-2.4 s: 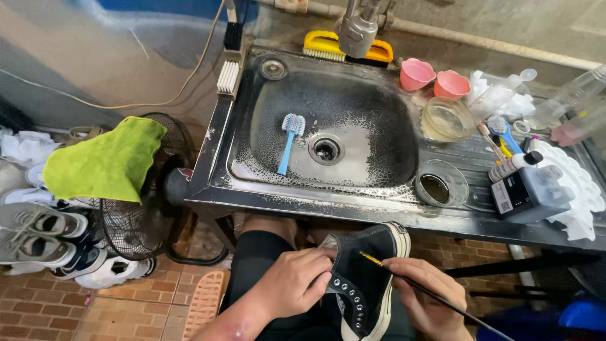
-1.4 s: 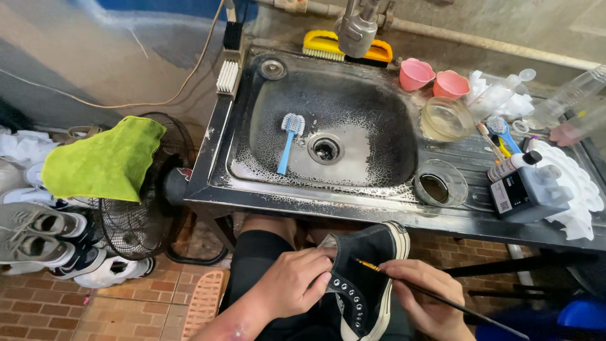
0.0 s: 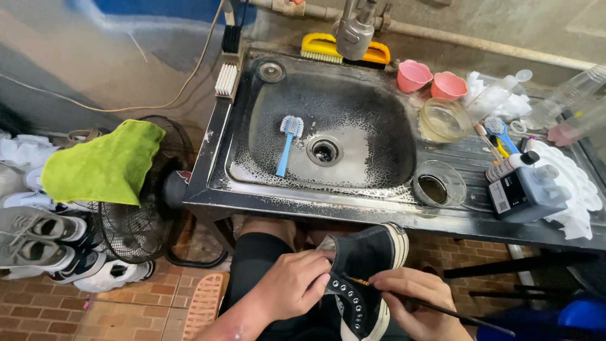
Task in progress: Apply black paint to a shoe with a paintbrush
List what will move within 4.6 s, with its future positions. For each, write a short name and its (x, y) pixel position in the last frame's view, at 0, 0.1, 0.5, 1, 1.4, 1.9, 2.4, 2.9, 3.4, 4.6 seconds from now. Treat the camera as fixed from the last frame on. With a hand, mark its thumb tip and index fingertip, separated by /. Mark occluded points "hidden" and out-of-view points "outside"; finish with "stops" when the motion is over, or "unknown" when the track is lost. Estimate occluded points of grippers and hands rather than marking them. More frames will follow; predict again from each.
thin black-handled paintbrush: (428, 304) (434, 300) (427, 306) (527, 209) (505, 182) (498, 179) (449, 294) (423, 303) (425, 303) (424, 296)
right hand: (383, 293)/(375, 289) (389, 282)/(381, 276) (380, 294)/(373, 292) (489, 184)/(491, 177) (469, 181)/(466, 182) (463, 181)/(462, 181) (402, 280)/(404, 272) (376, 288)/(376, 284) (376, 292)/(371, 286) (373, 287)/(369, 285)

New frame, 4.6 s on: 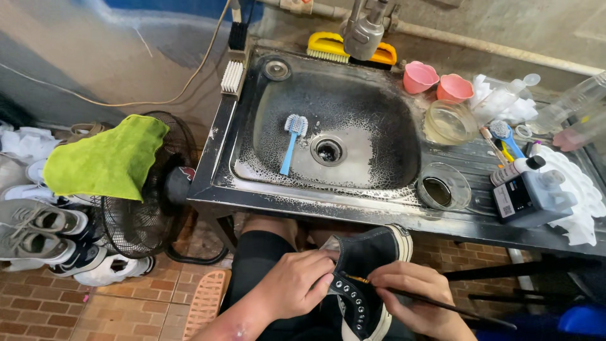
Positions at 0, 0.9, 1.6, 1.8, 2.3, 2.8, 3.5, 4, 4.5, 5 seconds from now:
thin black-handled paintbrush: (429, 300) (432, 298) (428, 301) (438, 295) (428, 301) (427, 301) (430, 304) (429, 307) (431, 306) (527, 232)
left hand: (330, 274)/(325, 278) (331, 273)/(324, 279) (331, 273)/(326, 277) (331, 273)/(325, 279) (331, 274)/(326, 278) (331, 273)/(327, 278) (331, 274)/(325, 278) (330, 275)/(325, 279) (331, 274)/(323, 281) (332, 271)/(337, 268)
right hand: (377, 289)/(373, 287) (380, 284)/(374, 278) (377, 291)/(371, 287) (385, 275)/(381, 269) (380, 287)/(372, 285) (378, 288)/(372, 286) (377, 291)/(373, 289) (377, 291)/(372, 289) (377, 291)/(373, 290) (493, 198)/(497, 193)

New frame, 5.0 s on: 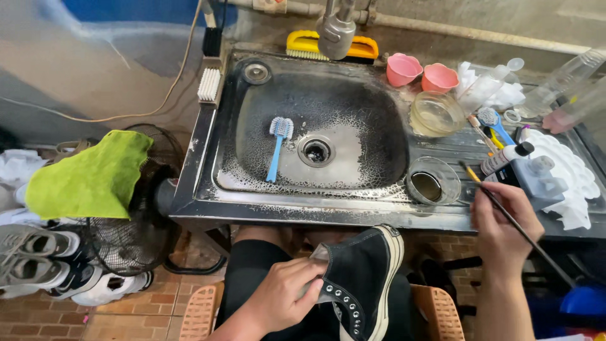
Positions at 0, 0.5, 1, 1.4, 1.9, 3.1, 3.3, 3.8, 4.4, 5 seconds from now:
black high-top canvas sneaker: (362, 281) (371, 268) (373, 267) (372, 266) (364, 270) (361, 275) stops
thin black-handled paintbrush: (517, 224) (496, 185) (492, 186) (487, 186) (466, 252) (438, 243) (435, 250) (435, 249) (430, 254) (433, 257)
left hand: (321, 280)/(326, 276) (331, 258)/(327, 256) (327, 246)/(328, 256) (335, 251)/(333, 254) (332, 251)/(330, 252) (336, 255)/(329, 254) stops
right hand: (481, 191)/(485, 186) (457, 186)/(456, 183) (453, 186)/(452, 183) (451, 188)/(449, 184) (409, 241)/(406, 235) (384, 244)/(380, 246) (377, 247)/(372, 249) (378, 246)/(373, 243) (371, 249)/(368, 247) (373, 251)/(372, 252)

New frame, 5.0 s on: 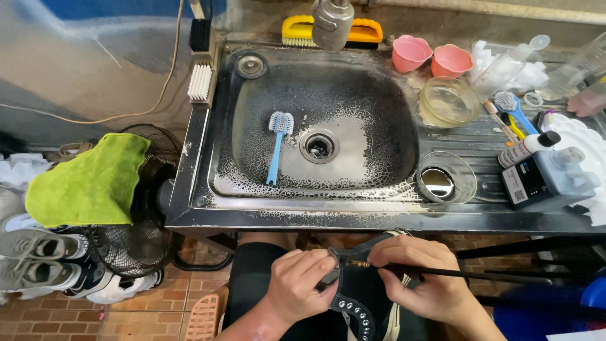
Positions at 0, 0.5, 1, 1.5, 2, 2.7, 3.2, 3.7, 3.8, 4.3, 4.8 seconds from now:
black high-top canvas sneaker: (366, 289) (367, 289) (372, 288) (371, 282) (369, 284) (380, 304) (365, 291) (360, 280) stops
thin black-handled paintbrush: (445, 273) (447, 276) (510, 253) (519, 176) (559, 192) outside (486, 290) (455, 261) (452, 260) (445, 258) (442, 259)
left hand: (344, 266)/(333, 266) (344, 269)/(333, 265) (339, 266)/(331, 266) (339, 269)/(332, 275) (334, 277)/(336, 285) (373, 276)/(394, 264) (345, 256)/(354, 262) (334, 253)/(330, 266) (334, 253)/(336, 264) (335, 255)/(351, 257) (337, 257)/(347, 262)
right hand: (378, 265)/(377, 267) (378, 269)/(376, 271) (433, 239)/(428, 233) (476, 176)/(476, 179) (509, 177)/(509, 177) (473, 308)/(465, 294) (419, 269)/(415, 261) (398, 247)/(395, 243) (398, 248)/(393, 244) (394, 253)/(388, 250) (390, 252)/(385, 250)

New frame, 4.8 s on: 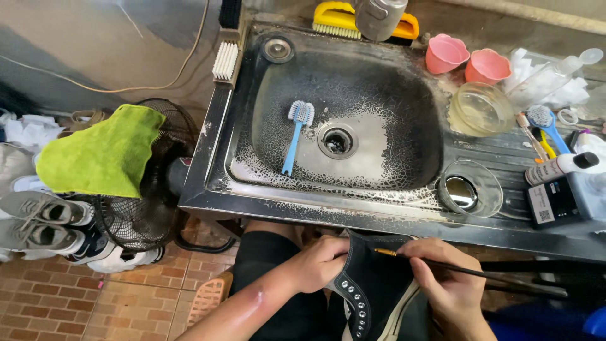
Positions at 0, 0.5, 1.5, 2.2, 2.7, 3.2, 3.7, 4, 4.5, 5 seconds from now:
thin black-handled paintbrush: (469, 272) (470, 269) (468, 310) (491, 307) (508, 328) (580, 239) (564, 194) (553, 192) (565, 219) (478, 271)
right hand: (414, 258)/(407, 255) (417, 256)/(409, 252) (409, 304)/(404, 303) (428, 290)/(420, 285) (440, 309)/(433, 303) (529, 197)/(535, 194) (508, 186)/(507, 187) (500, 188)/(499, 188) (512, 203)/(502, 204) (409, 255)/(409, 255)

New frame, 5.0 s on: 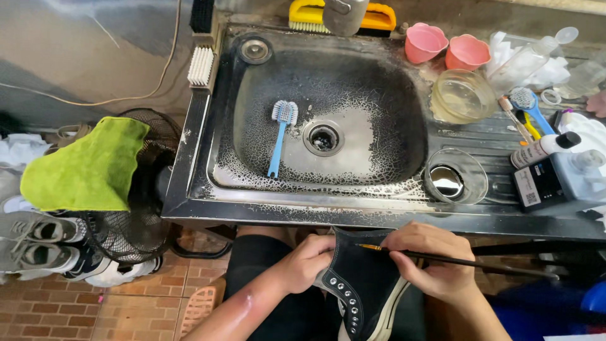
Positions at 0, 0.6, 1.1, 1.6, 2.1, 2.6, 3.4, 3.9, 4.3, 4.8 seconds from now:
thin black-handled paintbrush: (457, 261) (446, 257) (441, 266) (441, 263) (439, 261) (438, 262) (437, 257) (436, 255) (436, 258) (436, 268)
right hand: (390, 250)/(390, 250) (384, 246)/(382, 242) (379, 261)/(378, 258) (381, 257)/(376, 255) (379, 254)/(375, 254) (381, 256)/(374, 256) (379, 251)/(374, 251) (379, 247)/(373, 247) (379, 255)/(375, 255) (378, 269)/(375, 267)

